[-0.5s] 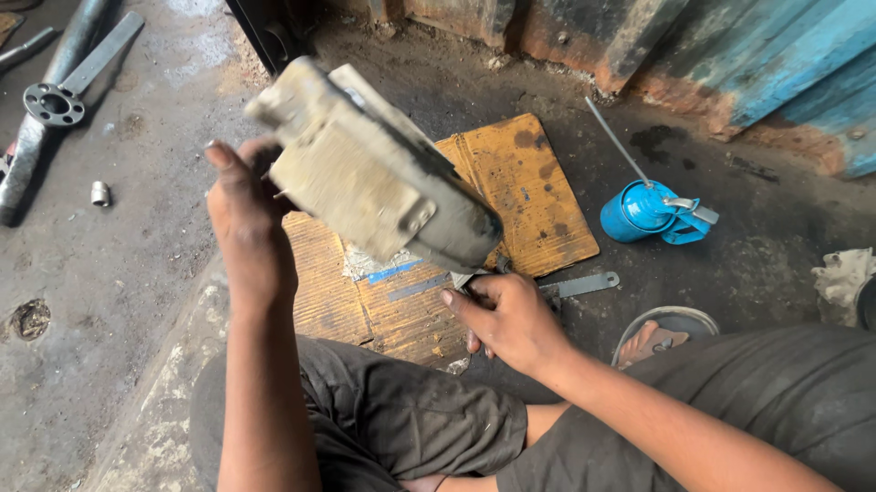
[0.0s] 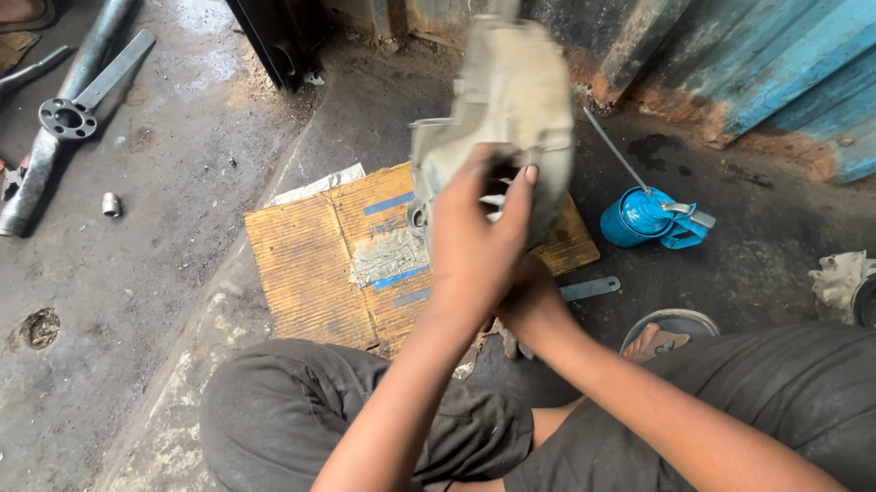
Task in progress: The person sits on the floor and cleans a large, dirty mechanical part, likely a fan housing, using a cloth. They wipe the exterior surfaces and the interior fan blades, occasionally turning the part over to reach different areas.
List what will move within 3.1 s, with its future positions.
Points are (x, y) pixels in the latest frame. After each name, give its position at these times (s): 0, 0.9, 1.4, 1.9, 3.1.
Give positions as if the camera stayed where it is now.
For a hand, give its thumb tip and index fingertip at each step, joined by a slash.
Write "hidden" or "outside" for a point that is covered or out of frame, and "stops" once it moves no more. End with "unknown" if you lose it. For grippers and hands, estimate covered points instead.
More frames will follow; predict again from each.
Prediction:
black and beige fan housing: (495, 137) (466, 133) (351, 142) (348, 203) (398, 175)
dirty grey cloth: (509, 335) (520, 296) (522, 298) (521, 297) (515, 317)
left hand: (533, 168)/(519, 154) (477, 193)/(470, 182) (276, 166)/(295, 155) (229, 180)/(248, 198) (300, 160)/(321, 157)
right hand: (477, 283)/(479, 289) (452, 326)/(449, 303) (453, 325)/(451, 310) (455, 323)/(457, 310) (481, 254)/(482, 217)

